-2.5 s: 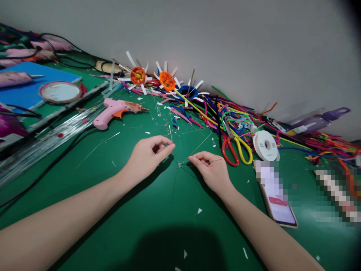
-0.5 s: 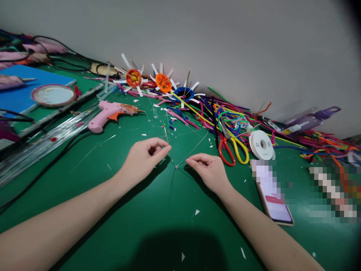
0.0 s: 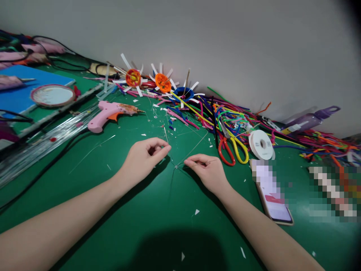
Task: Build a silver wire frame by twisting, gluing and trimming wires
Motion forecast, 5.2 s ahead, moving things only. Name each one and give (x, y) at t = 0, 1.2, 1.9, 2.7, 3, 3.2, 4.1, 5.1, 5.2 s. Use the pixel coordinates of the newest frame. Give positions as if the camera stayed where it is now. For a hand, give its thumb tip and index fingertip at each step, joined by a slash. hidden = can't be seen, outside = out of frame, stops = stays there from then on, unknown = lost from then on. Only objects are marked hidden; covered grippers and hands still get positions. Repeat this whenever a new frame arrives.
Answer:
right hand: (185, 162)/(185, 164) (201, 149)/(194, 150) (193, 159)/(188, 157) (207, 144)/(204, 136) (207, 147)/(205, 137) (195, 156)/(191, 154) (190, 169)/(186, 172) (196, 165)/(192, 170) (194, 165)/(192, 169)

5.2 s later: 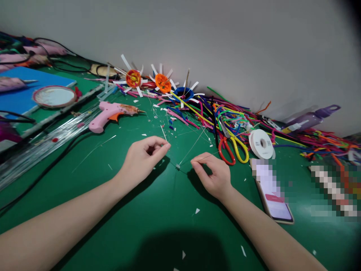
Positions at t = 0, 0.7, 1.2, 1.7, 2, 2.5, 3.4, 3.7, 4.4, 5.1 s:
silver wire frame: (179, 160) (187, 151) (186, 157) (181, 150) (172, 142) (166, 137) (149, 125) (160, 135) (146, 123) (160, 138)
scissors with red and yellow handles: (228, 139) (228, 139) (228, 139) (228, 139) (228, 139) (229, 139) (189, 150) (189, 154) (212, 142) (211, 143)
left hand: (170, 145)/(168, 149) (177, 162)/(182, 153) (180, 169)/(184, 166) (175, 163)/(178, 160) (171, 156)/(174, 152) (167, 149)/(169, 148) (152, 133)/(149, 129) (161, 146)/(160, 142) (144, 131)/(142, 128) (154, 135)/(162, 137)
right hand: (194, 165)/(192, 168) (208, 149)/(201, 153) (207, 155)/(202, 160) (236, 143)/(238, 131) (234, 145)/(236, 142) (231, 149)/(240, 143) (190, 166)/(200, 144) (187, 167)/(197, 157) (204, 150)/(208, 149) (202, 153)/(209, 144)

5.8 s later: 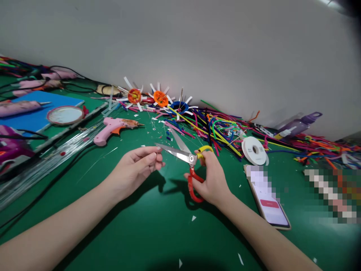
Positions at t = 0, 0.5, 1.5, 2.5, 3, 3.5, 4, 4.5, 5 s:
silver wire frame: (159, 153) (161, 155) (166, 170) (157, 165) (166, 165) (164, 162) (154, 156) (164, 167) (164, 162)
scissors with red and yellow handles: (192, 160) (195, 160) (185, 175) (196, 165) (196, 164) (190, 168) (191, 171) (190, 176) (188, 174)
left hand: (157, 156)/(158, 151) (158, 161)/(156, 153) (168, 184)/(164, 175) (165, 171)/(164, 166) (160, 169)/(164, 167) (157, 168)/(159, 162) (151, 155)/(154, 163) (159, 174)/(164, 184) (156, 173)/(163, 180)
right hand: (186, 174)/(195, 157) (188, 172)/(199, 156) (186, 182)/(194, 165) (187, 175)/(199, 167) (184, 180)/(197, 161) (182, 181)/(196, 163) (184, 183)/(196, 162) (188, 182)/(198, 166) (188, 182)/(197, 167)

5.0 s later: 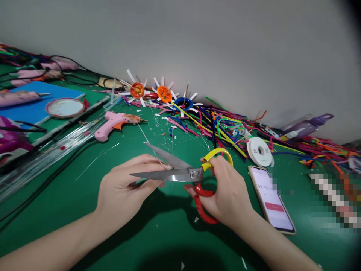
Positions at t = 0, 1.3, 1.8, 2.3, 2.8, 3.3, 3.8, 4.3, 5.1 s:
silver wire frame: (169, 162) (168, 160) (170, 162) (162, 158) (162, 153) (164, 158) (166, 165) stops
scissors with red and yellow handles: (195, 175) (195, 175) (201, 169) (206, 163) (204, 164) (194, 176) (191, 182) (191, 182) (193, 180)
left hand: (161, 174)/(168, 181) (164, 173)/(164, 185) (159, 168)/(171, 167) (159, 157)/(163, 162) (159, 158)/(161, 162) (162, 170)/(163, 175) (163, 180)/(168, 186) (159, 181)/(168, 184) (160, 174)/(167, 178)
right hand: (194, 183)/(204, 168) (193, 181)/(208, 180) (190, 180)/(207, 174) (193, 174)/(206, 157) (194, 176)/(209, 167) (188, 187)/(201, 170) (187, 190)/(199, 174) (185, 190)/(198, 174) (186, 188)/(204, 180)

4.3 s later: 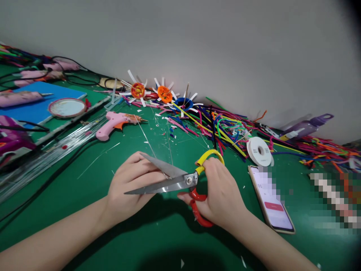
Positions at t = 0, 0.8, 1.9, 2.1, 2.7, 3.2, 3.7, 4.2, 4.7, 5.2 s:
scissors with red and yellow handles: (190, 181) (192, 179) (195, 171) (194, 172) (194, 174) (194, 174) (202, 165) (205, 161) (198, 168) (203, 164)
left hand: (159, 179)/(168, 182) (160, 173)/(167, 176) (159, 169)/(171, 166) (160, 172)/(172, 174) (163, 175)/(172, 181) (165, 175)/(171, 187) (164, 167)/(173, 170) (167, 168)/(167, 169) (165, 175)/(173, 182) (169, 175)/(184, 162)
right hand: (184, 189)/(197, 172) (186, 186)/(204, 179) (190, 179)/(202, 168) (191, 180)/(202, 171) (191, 180)/(203, 172) (191, 181)/(204, 175) (188, 179)/(207, 172) (191, 173)/(209, 168) (190, 178)/(202, 162) (192, 176)/(204, 167)

